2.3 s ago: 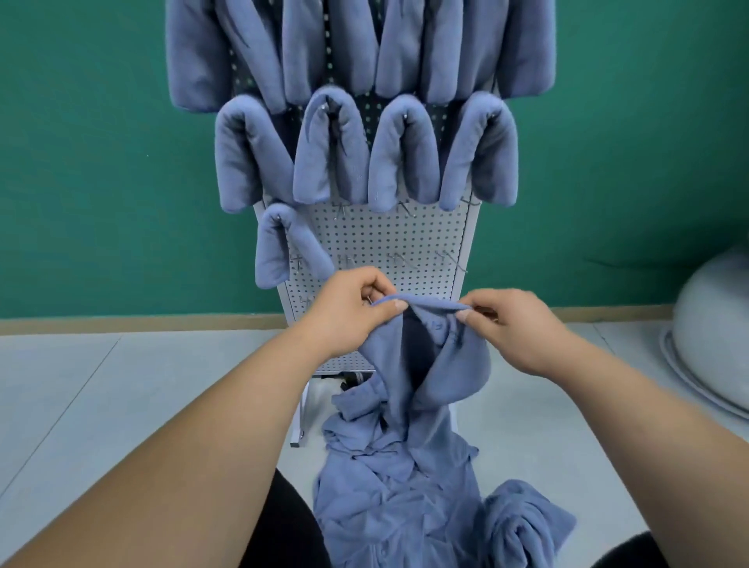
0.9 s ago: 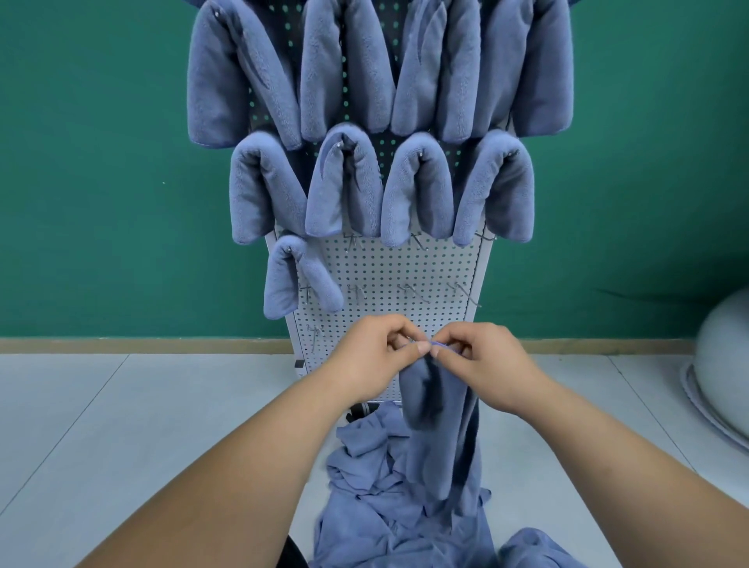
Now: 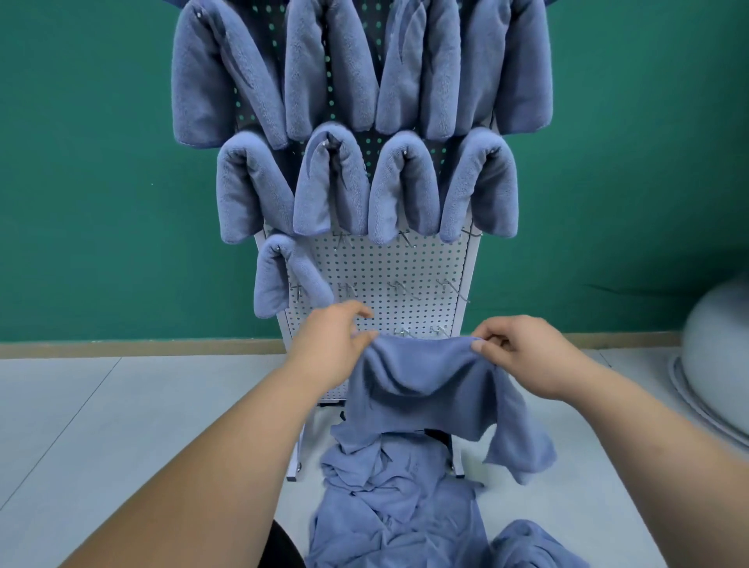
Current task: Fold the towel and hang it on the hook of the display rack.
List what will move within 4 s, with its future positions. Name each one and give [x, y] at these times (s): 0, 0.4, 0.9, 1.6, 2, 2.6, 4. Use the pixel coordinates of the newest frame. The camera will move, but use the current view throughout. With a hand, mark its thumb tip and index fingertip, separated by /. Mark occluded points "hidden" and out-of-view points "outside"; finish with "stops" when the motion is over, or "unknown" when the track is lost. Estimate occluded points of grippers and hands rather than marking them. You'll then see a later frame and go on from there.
blue towel: [435, 386] [424, 428] [412, 366] [421, 413] [418, 406] [428, 419] [418, 433]
left hand: [373, 328]/[372, 315] [430, 349]/[426, 351] [353, 315]/[350, 320] [379, 339]/[386, 324] [420, 345]/[423, 324] [423, 340]/[427, 325] [428, 366]/[424, 359]
right hand: [475, 344]/[480, 353] [448, 354]/[448, 358] [511, 342]/[501, 347] [470, 342]/[462, 343] [442, 348]/[449, 348] [434, 354]/[462, 363] [429, 378]/[443, 373]

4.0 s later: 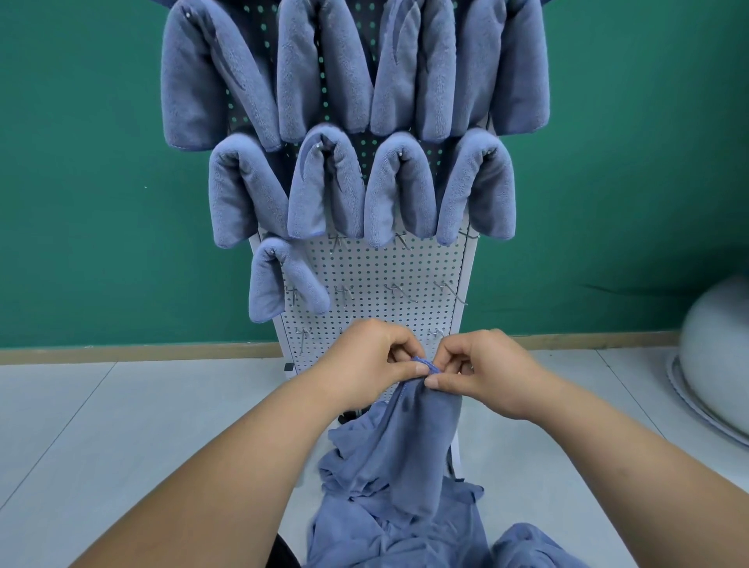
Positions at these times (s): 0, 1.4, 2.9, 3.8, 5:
blue towel: [415, 439] [420, 380] [428, 403] [441, 388] [428, 419]
left hand: [426, 370]/[421, 363] [328, 316]/[330, 310] [423, 332]/[421, 330] [379, 340]/[383, 330] [420, 339]/[421, 336]
right hand: [426, 383]/[441, 378] [514, 319]/[515, 315] [435, 329]/[437, 325] [462, 319]/[452, 310] [429, 346]/[430, 339]

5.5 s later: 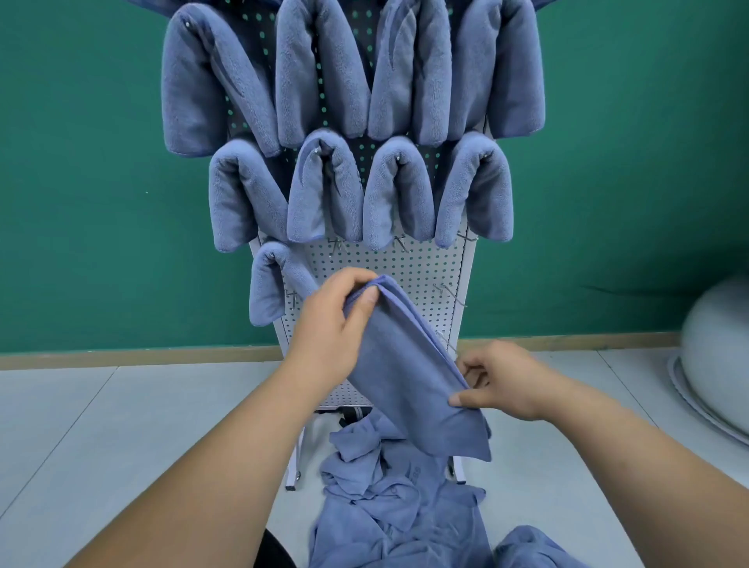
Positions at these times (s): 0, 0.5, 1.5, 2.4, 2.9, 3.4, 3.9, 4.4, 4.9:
blue towel: [412, 372] [409, 339] [430, 349] [429, 336] [420, 334] [377, 317] [323, 263] [333, 262] [338, 273]
left hand: [372, 289]/[381, 285] [312, 283]/[319, 293] [360, 337]/[358, 317] [348, 322]/[333, 333] [396, 326]/[381, 320] [373, 338]/[375, 302] [308, 285]/[313, 247] [309, 273]/[316, 252] [333, 297]/[326, 281]
right hand: [451, 404]/[469, 388] [504, 342]/[504, 336] [497, 343]/[500, 318] [502, 324]/[517, 325] [441, 328]/[455, 314] [391, 323]/[390, 292] [348, 278]/[346, 242] [352, 265]/[351, 237] [354, 295]/[353, 270]

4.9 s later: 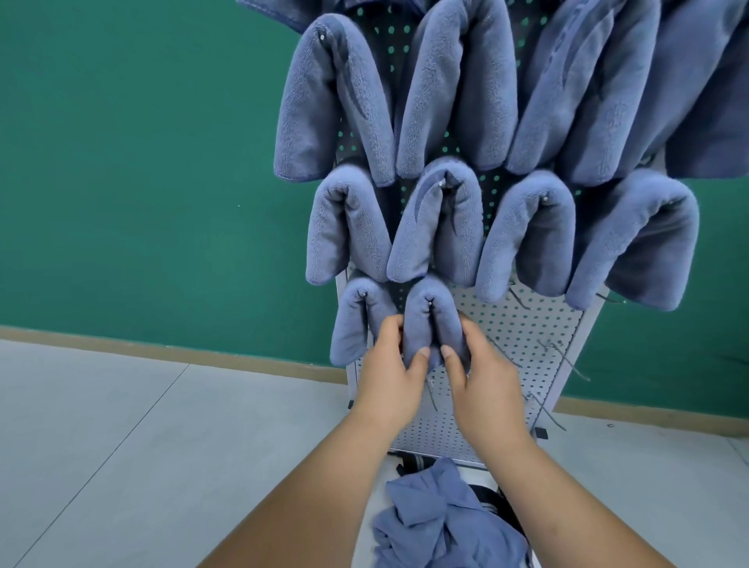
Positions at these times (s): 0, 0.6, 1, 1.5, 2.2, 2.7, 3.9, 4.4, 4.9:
blue towel with Yoga Fitness logo: hidden hidden outside outside [472, 562] [487, 566] [552, 535] [561, 496] outside
left hand: [424, 346]/[417, 328] [423, 459]/[407, 419] outside outside [483, 463]/[475, 461] [518, 445]/[510, 463] [521, 440]/[511, 428] [450, 420]/[453, 427] [531, 443]/[525, 450]
right hand: [449, 348]/[450, 318] [471, 451]/[472, 400] outside outside [540, 507]/[544, 516] [533, 490]/[533, 448] [605, 435]/[611, 444] [655, 416]/[656, 417] [541, 461]/[558, 468]

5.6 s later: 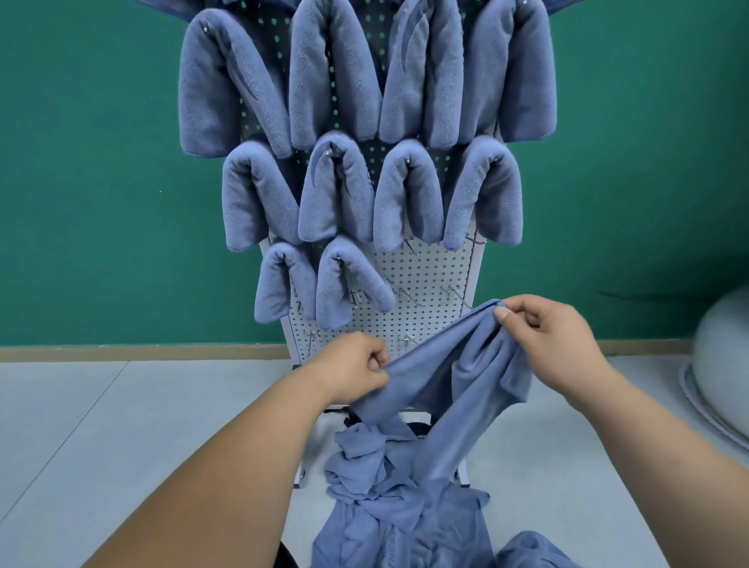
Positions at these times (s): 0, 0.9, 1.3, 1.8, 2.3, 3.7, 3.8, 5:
blue towel with Yoga Fitness logo: [462, 375] [418, 434] [432, 416] [430, 432] [436, 424] [411, 361] [412, 357] [438, 369]
left hand: [373, 374]/[377, 375] [433, 363]/[438, 361] [396, 347]/[395, 353] [429, 353]/[428, 336] [444, 360]/[441, 338] [333, 297]/[331, 297] [335, 299]/[338, 293] [349, 324]/[347, 325]
right hand: [498, 312]/[494, 322] [451, 357]/[446, 346] [480, 353]/[481, 353] [457, 362]/[451, 362] [448, 358]/[448, 340] [512, 347]/[520, 349] [520, 343]/[524, 346] [546, 322]/[546, 326]

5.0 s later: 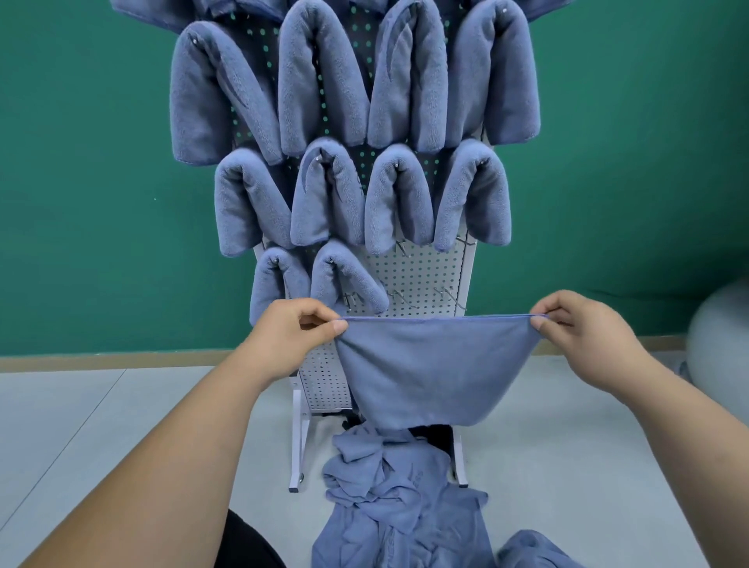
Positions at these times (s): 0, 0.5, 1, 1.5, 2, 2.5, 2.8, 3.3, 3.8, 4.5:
blue towel with Yoga Fitness logo: [431, 369] [422, 397] [437, 384] [424, 418] [434, 412] [439, 406] [419, 391] [440, 422] [409, 406] [399, 352]
left hand: [342, 327]/[340, 327] [328, 295]/[331, 309] [414, 338]/[413, 339] [424, 338]/[425, 338] [410, 349]/[431, 344] [379, 340]/[383, 334] [378, 345]/[380, 343] [418, 370]/[417, 349] [422, 334]/[427, 325] [324, 296]/[327, 297]
right hand: [535, 320]/[536, 324] [516, 307]/[515, 316] [454, 331]/[452, 329] [438, 339]/[439, 340] [428, 352]/[440, 341] [469, 338]/[472, 339] [468, 358]/[471, 354] [438, 358]/[443, 355] [426, 402]/[421, 379] [477, 361]/[467, 338]

